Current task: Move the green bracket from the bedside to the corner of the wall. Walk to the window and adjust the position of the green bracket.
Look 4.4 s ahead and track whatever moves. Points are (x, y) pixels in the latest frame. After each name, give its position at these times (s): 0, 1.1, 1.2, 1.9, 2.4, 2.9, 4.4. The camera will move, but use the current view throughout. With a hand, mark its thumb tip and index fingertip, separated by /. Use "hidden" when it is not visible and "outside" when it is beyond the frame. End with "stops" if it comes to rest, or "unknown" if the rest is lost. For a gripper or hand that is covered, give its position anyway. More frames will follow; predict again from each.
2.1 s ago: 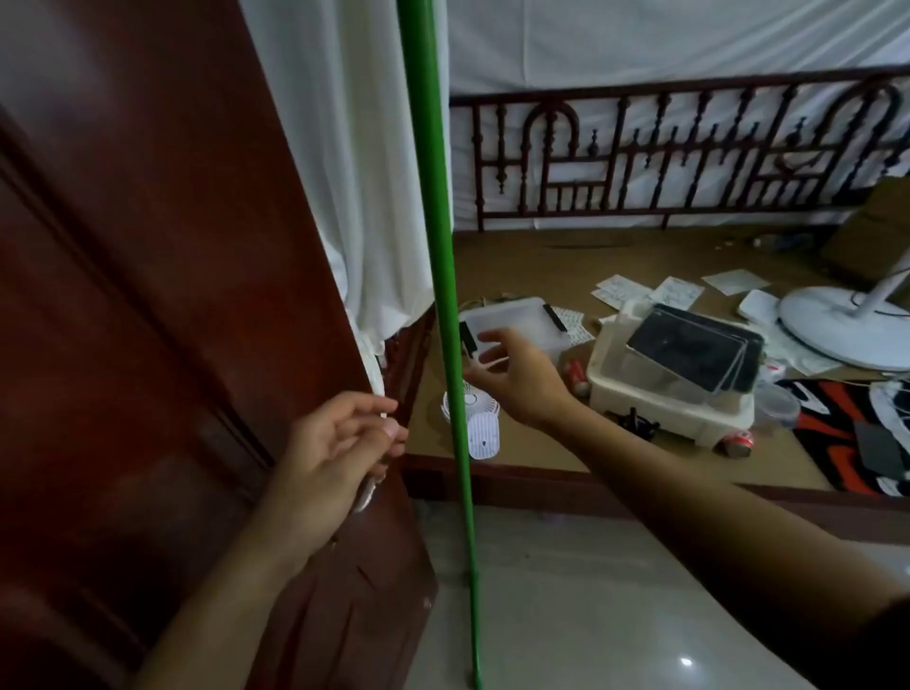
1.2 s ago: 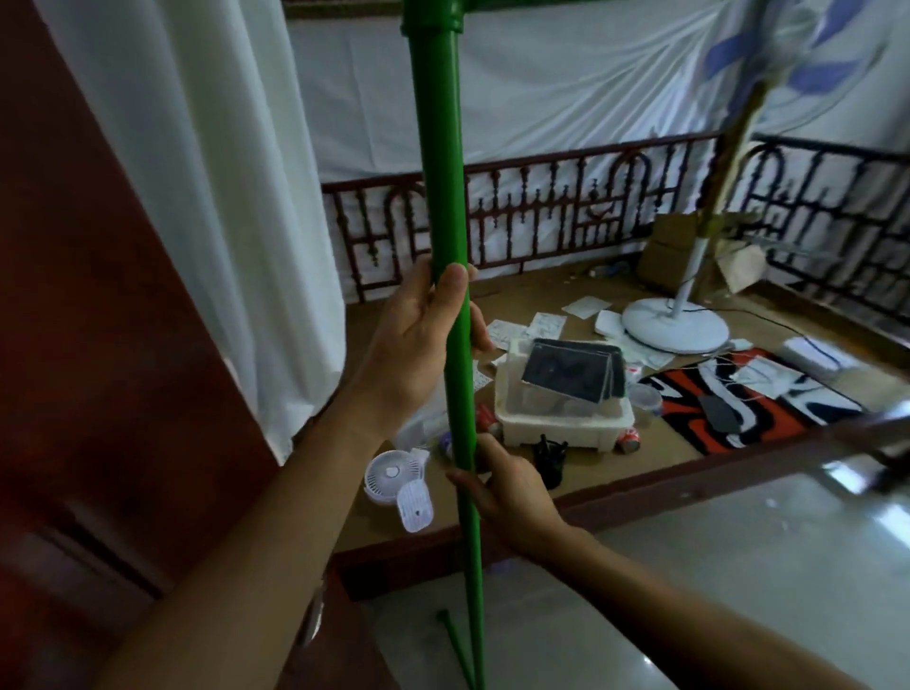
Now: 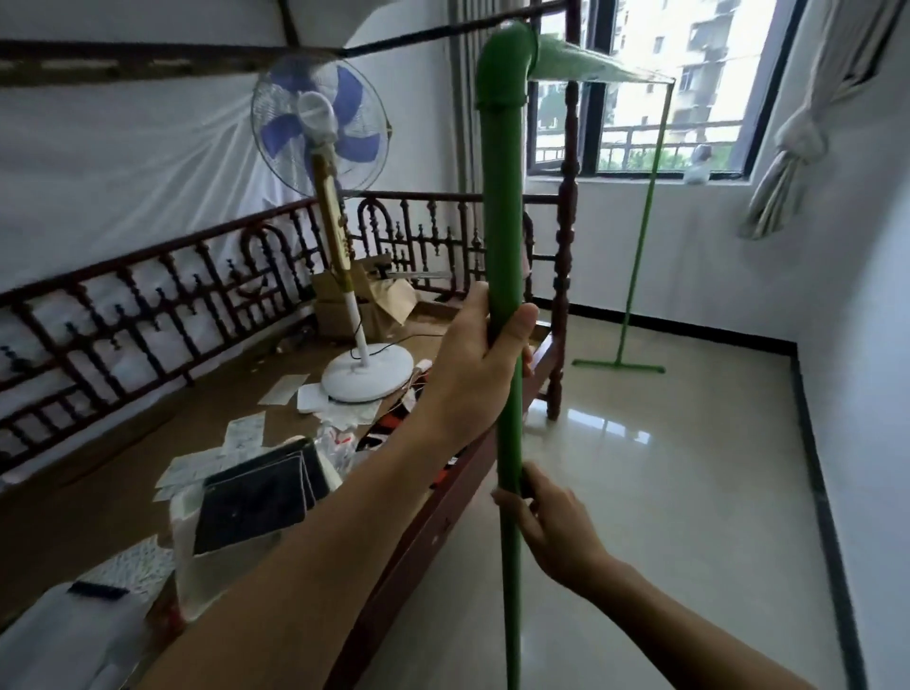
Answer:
green pipe rack (bracket): (505, 277) (634, 244) (640, 247) (737, 277) outside outside (652, 251)
left hand: (532, 301)/(528, 308) (646, 213)/(646, 210) (652, 213)/(653, 212) (755, 228)/(759, 227) outside outside (599, 293)/(600, 295)
right hand: (496, 490)/(496, 484) (609, 321)/(617, 322) (613, 320)/(623, 320) (685, 351)/(701, 358) (845, 378)/(867, 389) outside (710, 317)/(708, 317)

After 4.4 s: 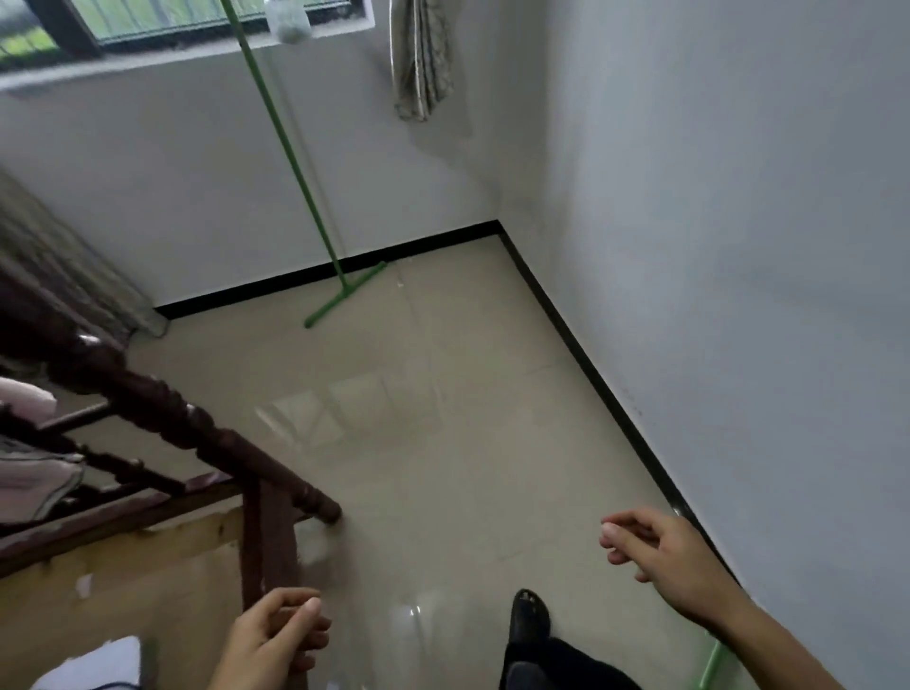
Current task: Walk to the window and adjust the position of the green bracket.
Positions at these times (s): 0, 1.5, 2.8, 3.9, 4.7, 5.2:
green pipe rack (bracket): (294, 164) (294, 164) outside outside outside outside
left hand: (317, 608)/(323, 609) (185, 148)/(189, 147) outside outside outside outside
right hand: (605, 532)/(601, 534) (286, 114)/(285, 114) (254, 42)/(266, 53) (390, 30)/(397, 39) (453, 18)/(462, 26) (443, 25)/(454, 31)

